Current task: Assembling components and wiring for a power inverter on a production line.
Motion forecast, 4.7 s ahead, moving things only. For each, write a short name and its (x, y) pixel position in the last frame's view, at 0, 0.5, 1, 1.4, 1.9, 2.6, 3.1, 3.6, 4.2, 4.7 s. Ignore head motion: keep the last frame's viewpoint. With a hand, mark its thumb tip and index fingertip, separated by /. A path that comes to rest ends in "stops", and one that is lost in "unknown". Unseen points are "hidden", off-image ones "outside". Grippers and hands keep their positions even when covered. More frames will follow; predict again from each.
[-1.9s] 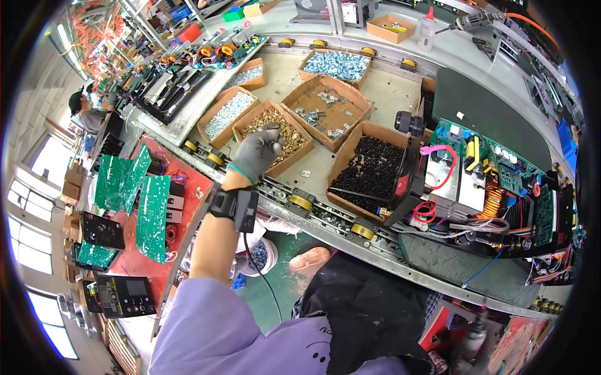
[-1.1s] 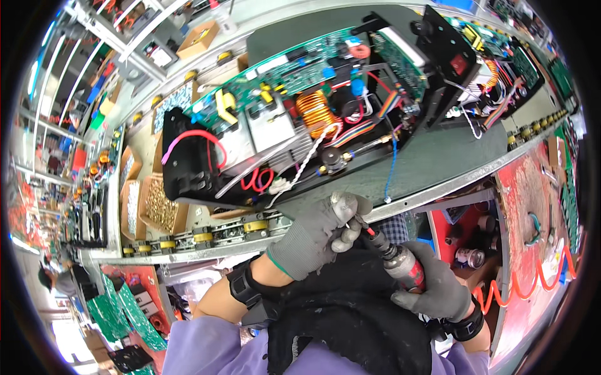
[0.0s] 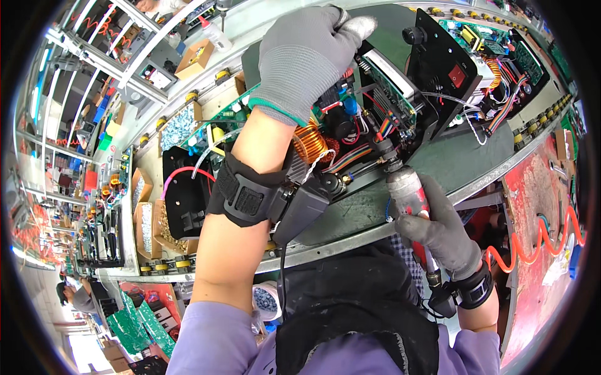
red and silver pneumatic screwdriver: (409, 199) (402, 191) (398, 183) (400, 178) (395, 176) (421, 253) (415, 256) (416, 258) (402, 211) (395, 195)
open inverter chassis with yellow-marked display panel: (305, 139) (305, 139) (305, 139) (305, 139) (305, 139) (305, 139) (305, 139) (305, 139) (305, 139) (307, 161)
left hand: (370, 26)/(334, 32) (368, 31)/(352, 43) (371, 31)/(351, 46) (365, 35)/(344, 44) (365, 37)/(344, 39) (366, 189)/(375, 196) (358, 170)/(380, 183) (365, 180)/(389, 198) (302, 52)/(307, 61) (305, 98)/(309, 105)
right hand: (402, 219)/(401, 186) (390, 210)/(394, 185) (388, 201)/(391, 178) (396, 189)/(394, 181) (381, 191)/(391, 181) (410, 288)/(418, 235) (404, 290)/(412, 242) (410, 291)/(408, 249) (397, 230)/(398, 209) (388, 206)/(392, 191)

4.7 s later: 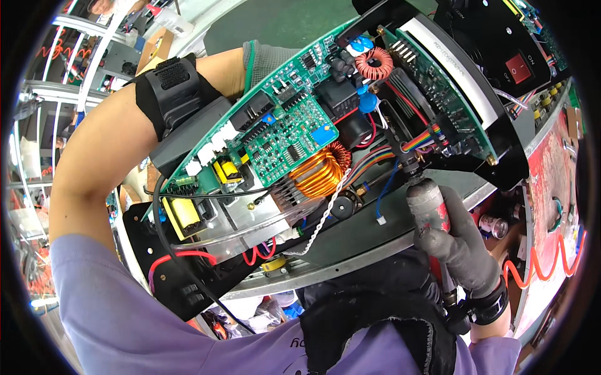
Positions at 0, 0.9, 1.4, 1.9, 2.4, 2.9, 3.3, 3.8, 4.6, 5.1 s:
red and silver pneumatic screwdriver: (428, 208) (428, 198) (427, 197) (430, 196) (430, 196) (425, 197) (423, 198) (419, 194) (452, 213) (423, 208)
open inverter chassis with yellow-marked display panel: (310, 169) (315, 174) (316, 176) (314, 178) (315, 180) (310, 180) (311, 183) (310, 181) (158, 313) (158, 313)
left hand: (293, 80)/(299, 86) (291, 90)/(299, 95) (294, 87)/(302, 92) (296, 89)/(303, 94) (298, 92)/(305, 96) (294, 94)/(301, 98) (290, 94)/(297, 97) (292, 94)/(300, 97) (109, 43)/(167, 18) unknown
right hand: (426, 234)/(419, 195) (407, 233)/(429, 178) (404, 234)/(429, 176) (412, 235)/(428, 179) (410, 239)/(427, 177) (406, 240)/(421, 180) (403, 239)/(417, 177) (396, 230)/(419, 170) (442, 241)/(453, 193) (418, 235)/(420, 194)

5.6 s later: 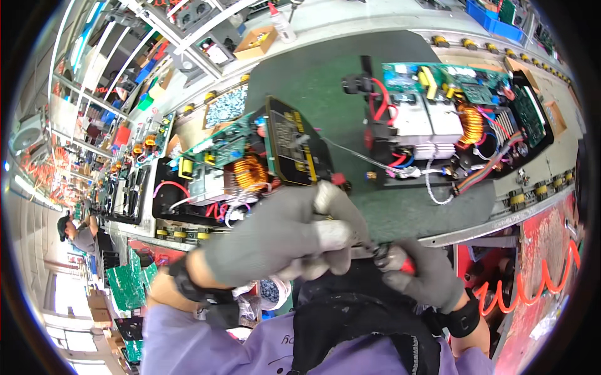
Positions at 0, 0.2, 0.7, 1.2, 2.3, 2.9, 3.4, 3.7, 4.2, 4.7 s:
red and silver pneumatic screwdriver: (398, 262) (432, 272) (447, 277) (483, 229) (476, 189) (483, 179) (490, 242) (474, 273) (468, 275) (461, 272)
left hand: (359, 217)/(355, 228) (399, 219)/(402, 229) (430, 207)/(425, 218) (451, 135)/(449, 157) (484, 66)/(462, 47) (491, 68)/(468, 52) (489, 145)/(495, 134) (454, 196)/(459, 190) (448, 192)/(452, 195) (448, 178)/(455, 197)
right hand: (384, 282)/(392, 246) (424, 289)/(432, 263) (438, 292)/(450, 267) (503, 243)/(470, 224) (471, 190)/(464, 183) (472, 182)/(467, 179) (488, 257)/(482, 228) (468, 294)/(469, 258) (463, 294)/(463, 259) (452, 291)/(459, 252)

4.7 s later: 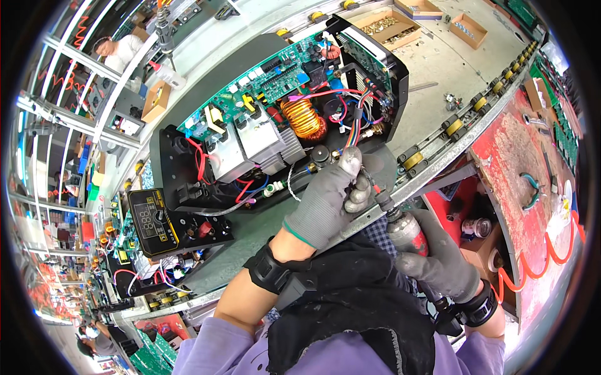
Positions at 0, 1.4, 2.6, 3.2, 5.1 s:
red and silver pneumatic screwdriver: (408, 236) (388, 163) (388, 158) (384, 156) hidden
open inverter chassis with red switch: (286, 122) (299, 138) (301, 141) (299, 141) (183, 188)
left hand: (349, 152)/(370, 165) (319, 52)/(300, 63) (312, 60)/(300, 63) (329, 112)/(310, 103) (109, 279)/(111, 270)
right hand: (398, 262)/(402, 215) (380, 163)/(381, 162) (368, 164)/(383, 158) (364, 162)/(387, 157) unknown

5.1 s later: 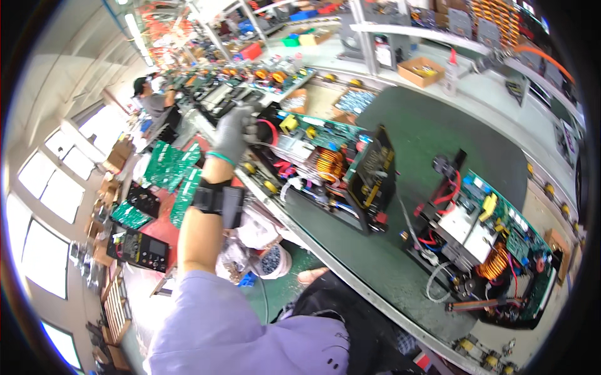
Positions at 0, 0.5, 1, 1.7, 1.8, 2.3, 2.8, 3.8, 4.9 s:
open inverter chassis with yellow-marked display panel: (324, 164) (321, 160) (439, 237) stops
steel combination wrench: hidden hidden hidden (473, 372) (477, 367) (494, 364) (481, 364) hidden hidden
left hand: (250, 109)/(259, 107) (263, 157)/(266, 153) (304, 167)/(311, 161) (371, 152)/(379, 132) (416, 194)/(428, 159) (448, 245)/(477, 241) (497, 235)/(521, 237) (481, 219)/(507, 216) (548, 284)/(565, 250)

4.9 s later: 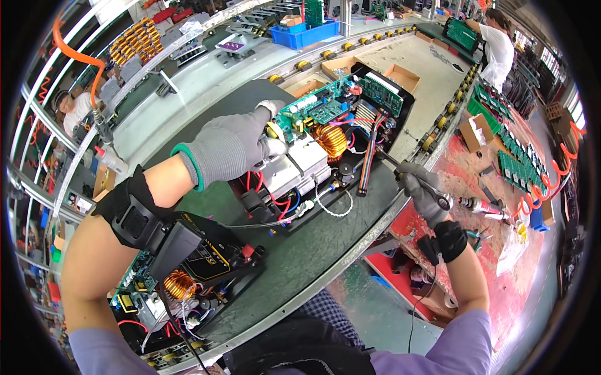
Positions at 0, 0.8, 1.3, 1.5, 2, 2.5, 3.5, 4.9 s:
open inverter chassis with yellow-marked display panel: (183, 281) (183, 281) (183, 281) (183, 281) (183, 281) (151, 303) (158, 302) (153, 307)
open inverter chassis with red switch: (324, 150) (324, 150) (324, 150) (324, 150) (324, 150) (324, 150) (283, 174) (287, 173)
steel combination wrench: (418, 182) (395, 189) (446, 217) hidden hidden hidden hidden hidden
dark green conveyor pallet: (254, 230) (254, 230) (254, 230) (254, 230) (254, 230) (204, 246) (222, 229) (222, 225)
left hand: (283, 149)/(265, 110) (281, 141)/(273, 110) (70, 275)/(58, 210) (85, 321)/(79, 294) (198, 350)/(174, 340) (227, 315)/(217, 304) (218, 303)/(215, 297) (215, 311)/(212, 303)
right hand: (406, 173)/(399, 168) (396, 200)/(389, 188) (453, 197)/(447, 186) (426, 157)/(432, 134) (405, 105)/(399, 107) (399, 142)/(412, 121) (357, 175)/(356, 171) (359, 179)/(343, 170)

